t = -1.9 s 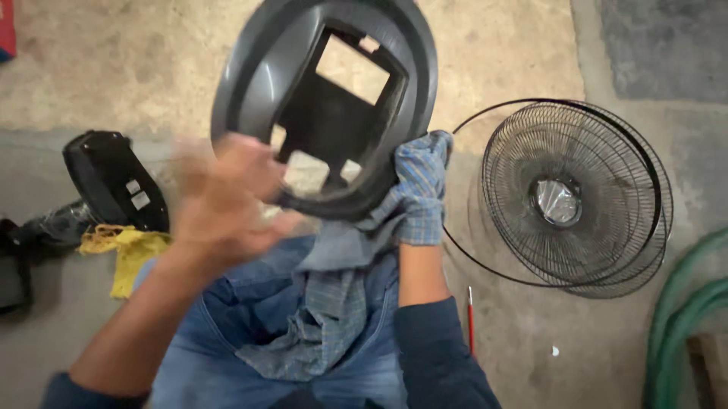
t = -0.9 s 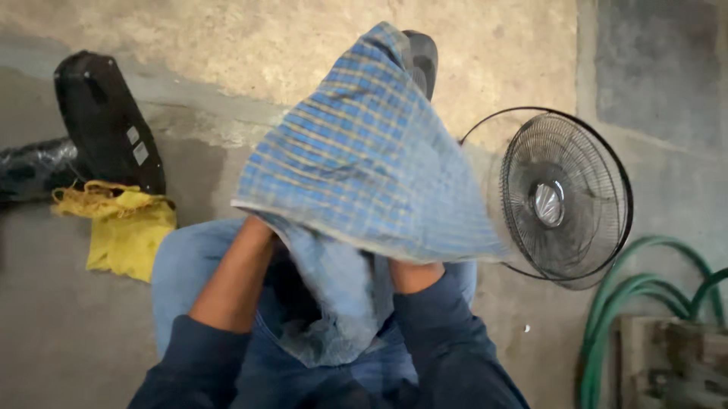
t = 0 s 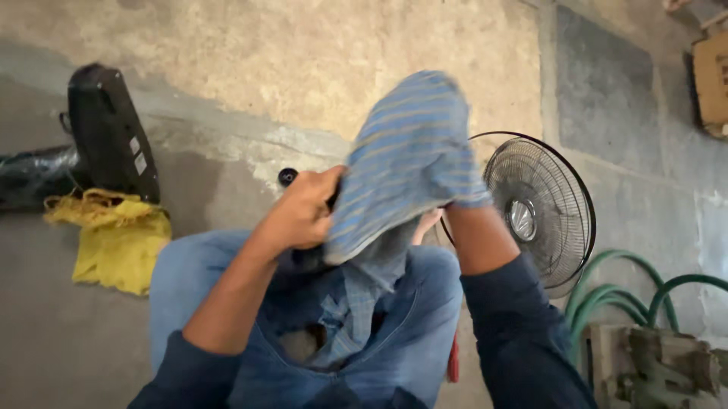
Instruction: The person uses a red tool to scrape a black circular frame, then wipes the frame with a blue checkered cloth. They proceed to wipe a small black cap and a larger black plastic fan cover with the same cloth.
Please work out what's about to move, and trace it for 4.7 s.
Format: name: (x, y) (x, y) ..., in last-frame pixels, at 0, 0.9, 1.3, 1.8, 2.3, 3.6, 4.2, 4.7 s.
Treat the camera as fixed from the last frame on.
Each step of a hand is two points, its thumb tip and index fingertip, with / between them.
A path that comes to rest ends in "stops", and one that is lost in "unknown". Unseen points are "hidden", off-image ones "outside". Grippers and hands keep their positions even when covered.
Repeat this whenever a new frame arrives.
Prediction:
black oval plastic fan cover: (364, 187) (366, 186) (381, 161) (363, 132) (364, 121) (316, 124) (299, 112) (345, 103)
blue checkered cloth: (392, 193) (406, 176) (441, 192) (366, 225) (396, 210) (471, 244) (391, 258) (345, 216)
left hand: (347, 211)/(356, 179) (365, 204)/(376, 153) (356, 212)/(369, 162) (346, 172)/(347, 126) (337, 192)/(345, 148) (264, 112)/(307, 102) (205, 109)/(267, 104) (271, 126)/(323, 132)
right hand: (405, 108)/(405, 101) (402, 117)/(398, 109) (462, 99)/(452, 96) (340, 214)/(338, 201) (412, 111)/(396, 109) (464, 204)/(479, 180) (383, 238)/(381, 212) (348, 213)/(350, 187)

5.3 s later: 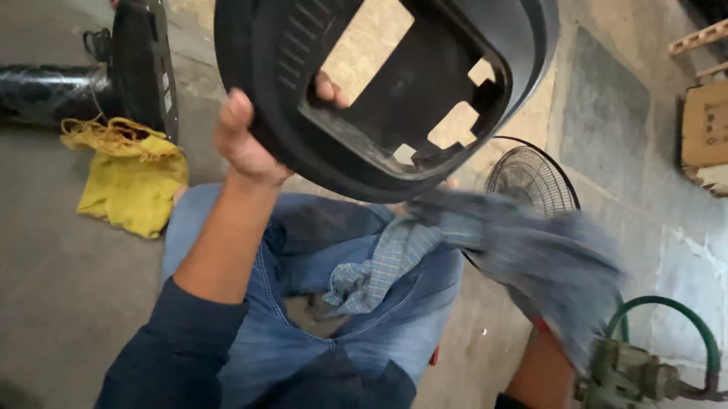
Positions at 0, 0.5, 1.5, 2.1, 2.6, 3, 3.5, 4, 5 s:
black oval plastic fan cover: (387, 70) (429, 145) (433, 187) (420, 176) (414, 182) (405, 180) (402, 180) (395, 183) (402, 184)
blue checkered cloth: (489, 250) (381, 232) (418, 308) (373, 252) (448, 271) (430, 273) (418, 218) (440, 201) (440, 237)
left hand: (233, 96)/(309, 59) (348, 136)/(373, 143) (355, 167)/(385, 171) (346, 156)/(362, 162) (364, 162)/(370, 159) (359, 148)/(366, 152) (359, 164)/(366, 159) (366, 171)/(373, 166) (369, 174)/(376, 169)
right hand: (539, 243)/(556, 224) (381, 242)/(391, 222) (388, 295)/(391, 275) (340, 244)/(345, 226) (425, 244)/(434, 228) (400, 252)/(403, 236) (393, 206)/(396, 191) (414, 157)/(417, 141) (433, 187)/(437, 179)

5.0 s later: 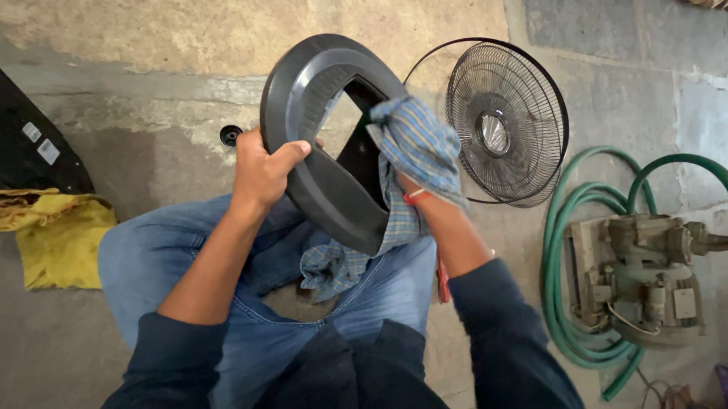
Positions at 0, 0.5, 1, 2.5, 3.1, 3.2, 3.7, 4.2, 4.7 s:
black oval plastic fan cover: (341, 143) (346, 139) (315, 109) (337, 130) (362, 139) (359, 137) (374, 134) (368, 135) (380, 143)
blue checkered cloth: (404, 182) (396, 219) (510, 218) (393, 214) (396, 210) (391, 221) (401, 226) (400, 225) (392, 224)
left hand: (301, 146)/(310, 137) (296, 143)/(305, 132) (254, 122)/(264, 106) (291, 142)/(299, 127) (307, 160)/(312, 145) (306, 159)/(311, 144) (315, 163)/(318, 144) (316, 170)/(316, 153) (317, 189)/(311, 167)
right hand: (378, 133)/(380, 122) (409, 171)/(409, 168) (609, 214)/(615, 204) (389, 188)/(388, 181) (372, 208)/(364, 196) (380, 220)/(366, 205) (418, 207)/(412, 192) (416, 210)/(407, 187) (385, 220)/(373, 207)

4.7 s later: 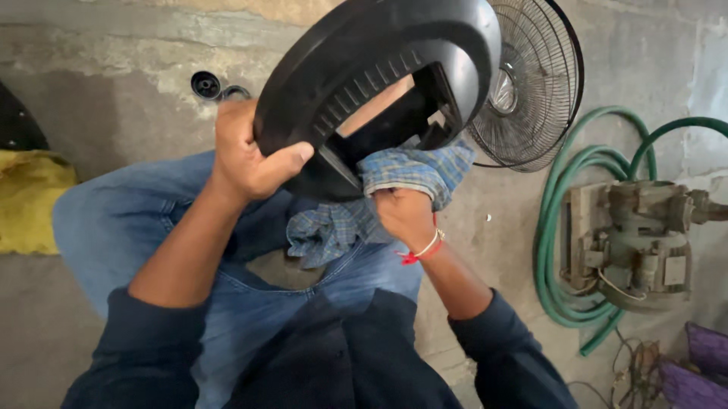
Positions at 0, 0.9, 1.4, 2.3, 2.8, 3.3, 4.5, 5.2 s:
black oval plastic fan cover: (375, 97) (375, 83) (384, 77) (321, 54) (306, 68) (306, 73) (314, 68) (303, 65)
blue checkered cloth: (387, 187) (432, 197) (375, 170) (463, 198) (403, 138) (368, 146) (368, 175) (353, 153)
left hand: (303, 149)/(296, 123) (286, 132)/(296, 77) (297, 119)/(306, 88) (220, 38)/(239, 42) (254, 67)/(267, 47) (260, 70)/(269, 69) (208, 51)/(267, 33) (274, 106)/(293, 51)
right hand: (379, 183)/(366, 169) (434, 196)/(429, 182) (322, 156)/(332, 146) (535, 230)/(543, 196) (396, 111)/(398, 79) (282, 101)/(308, 52) (272, 250)/(267, 190) (290, 1)/outside

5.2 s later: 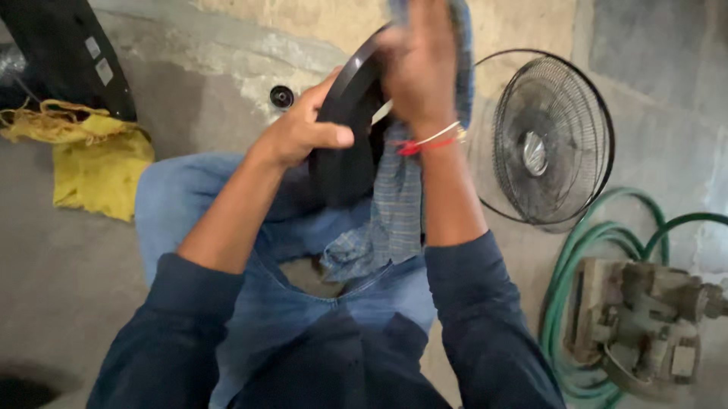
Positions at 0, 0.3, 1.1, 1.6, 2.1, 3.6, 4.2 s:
black oval plastic fan cover: (375, 97) (371, 101) (376, 125) (382, 111) (390, 60) (412, 104) (407, 100)
blue checkered cloth: (396, 182) (388, 208) (428, 198) (402, 207) (446, 223) (420, 220) (419, 218)
left hand: (344, 125)/(367, 84) (324, 127)/(348, 76) (334, 115)/(320, 98) (324, 100)/(306, 95) (283, 53)/(283, 51) (352, 99)/(337, 110) (350, 93)/(334, 101)
right hand: (374, 43)/outside (464, 75)/(422, 76) (369, 76)/(414, 66) (486, 97)/(475, 105) (571, 212)/(561, 206) (360, 148)/(362, 141) (348, 140)/(355, 125)

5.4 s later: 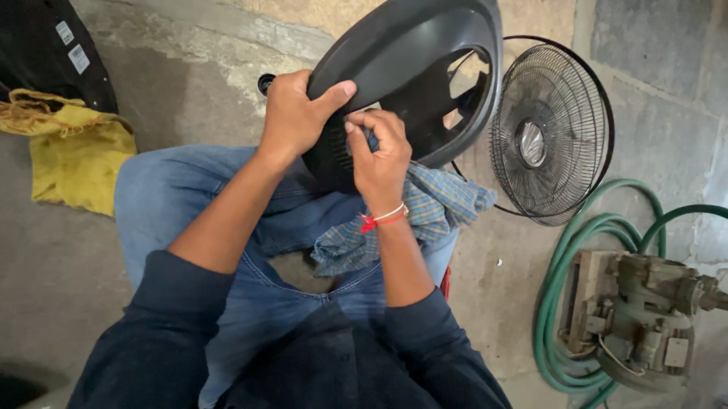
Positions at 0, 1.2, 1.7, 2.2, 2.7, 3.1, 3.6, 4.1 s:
black oval plastic fan cover: (403, 93) (401, 87) (383, 96) (384, 97) (378, 98) stops
blue checkered cloth: (412, 211) (392, 230) (412, 213) (416, 213) (411, 213) (396, 225) (391, 228) (412, 212)
left hand: (349, 86)/(326, 97) (355, 78)/(329, 82) (345, 71)/(318, 77) (349, 72)/(318, 81) (342, 72)/(315, 80) (340, 72)/(315, 78) (346, 72)/(319, 77) (339, 72)/(313, 65)
right hand: (352, 125)/(355, 118) (392, 184)/(380, 175) (355, 160)/(348, 151) (357, 160)/(350, 151) (347, 165)/(342, 159) (362, 177)/(353, 176) (402, 168)/(407, 166) (508, 156)/(513, 129)

